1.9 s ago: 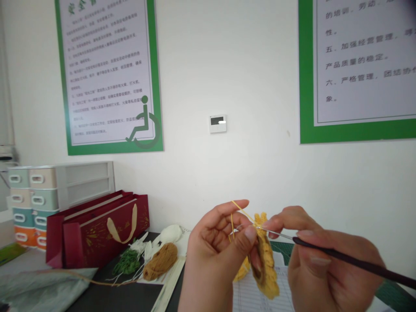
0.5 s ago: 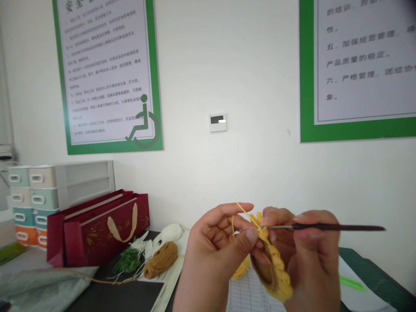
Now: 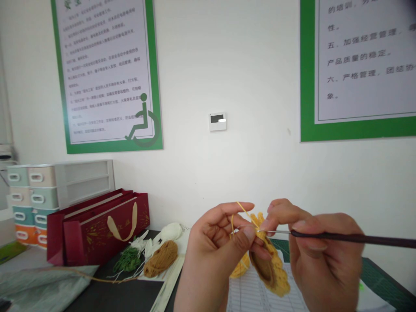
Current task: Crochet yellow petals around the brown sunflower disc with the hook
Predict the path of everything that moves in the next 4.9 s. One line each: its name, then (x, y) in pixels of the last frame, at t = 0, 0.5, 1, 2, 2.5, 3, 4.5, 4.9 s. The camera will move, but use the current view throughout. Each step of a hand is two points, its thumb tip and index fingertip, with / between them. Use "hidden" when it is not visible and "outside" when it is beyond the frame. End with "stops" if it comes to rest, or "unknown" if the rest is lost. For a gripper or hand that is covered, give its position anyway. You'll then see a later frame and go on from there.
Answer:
dark-handled crochet hook: (341, 237) (336, 249) (308, 280) (290, 274) (307, 211) (302, 223) (317, 219) (308, 219)
yellow and brown crochet sunflower: (268, 260) (266, 256) (266, 256) (257, 227) (262, 258) (260, 251) (269, 274) (271, 265)
left hand: (259, 223)/(254, 208) (258, 223)/(256, 207) (255, 220)/(254, 207) (266, 223)/(246, 193) (263, 227)/(249, 199) (259, 223)/(246, 195) (268, 247)/(268, 223) (274, 233)/(261, 210)
right hand: (304, 234)/(304, 231) (295, 242)/(296, 236) (286, 246)/(281, 265) (266, 234)/(264, 247) (290, 208)/(283, 223) (278, 217)/(279, 226) (313, 219)/(304, 227) (285, 220)/(281, 221)

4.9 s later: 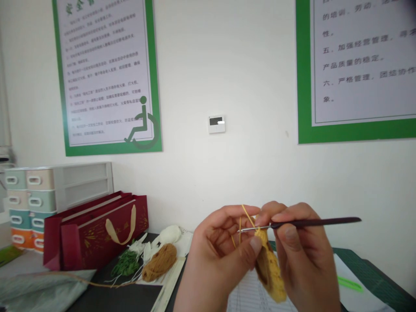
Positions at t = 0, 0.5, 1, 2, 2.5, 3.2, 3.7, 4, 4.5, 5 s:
dark-handled crochet hook: (304, 223) (303, 222) (303, 226) (326, 246) (325, 252) (318, 270) (314, 268) (301, 266) (301, 264) (305, 269)
yellow and brown crochet sunflower: (269, 267) (267, 254) (270, 268) (259, 266) (259, 262) (256, 256) (257, 257) (261, 262) (260, 265) (262, 267)
left hand: (272, 236)/(260, 214) (270, 232)/(256, 210) (268, 236)/(262, 218) (264, 234)/(257, 216) (263, 234)/(255, 217) (264, 233)/(256, 216) (264, 230)/(254, 213) (269, 239)/(254, 213) (251, 225)/(252, 212) (281, 245)/(255, 213)
right hand: (283, 224)/(279, 224) (287, 220)/(283, 222) (296, 228)/(291, 226) (299, 242)/(302, 237) (295, 248)/(295, 238) (292, 258)/(286, 248) (282, 256)/(285, 242) (264, 251)/(272, 240) (266, 251)/(271, 240) (269, 249)/(275, 241)

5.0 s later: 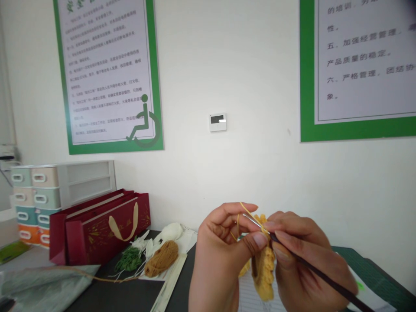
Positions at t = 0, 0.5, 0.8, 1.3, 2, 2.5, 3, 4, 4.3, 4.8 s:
dark-handled crochet hook: (307, 264) (297, 258) (302, 253) (299, 246) (309, 261) (323, 217) (278, 211) (306, 230) (305, 230) (299, 225)
yellow and brown crochet sunflower: (263, 263) (257, 254) (256, 255) (259, 258) (250, 248) (251, 259) stops
left hand: (283, 240)/(256, 209) (269, 228)/(250, 200) (265, 222)/(247, 199) (264, 220)/(244, 196) (251, 219)/(242, 200) (258, 224)/(253, 210) (262, 224)/(259, 217) (264, 223)/(251, 205) (265, 224)/(248, 202) (262, 223)/(247, 200)
right hand: (271, 245)/(276, 237) (265, 238)/(268, 231) (265, 234)/(268, 232) (264, 231)/(269, 230) (277, 238)/(273, 235) (293, 213)/(286, 219) (271, 208)/(268, 225) (271, 222)/(270, 221) (272, 224)/(271, 222) (274, 223)/(273, 221)

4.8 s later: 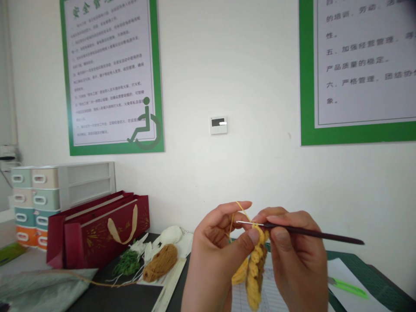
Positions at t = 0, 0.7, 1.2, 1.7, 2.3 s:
dark-handled crochet hook: (302, 231) (286, 259) (297, 219) (280, 253) (300, 223)
yellow and brown crochet sunflower: (255, 266) (261, 279) (255, 284) (259, 278) (259, 274)
left hand: (264, 229)/(249, 205) (276, 238)/(257, 207) (272, 251)/(261, 220) (272, 237)/(254, 202) (273, 242)/(260, 214)
right hand: (277, 228)/(276, 226) (270, 246)/(270, 233) (295, 211)/(290, 231) (273, 245)/(275, 241) (278, 219)/(281, 228)

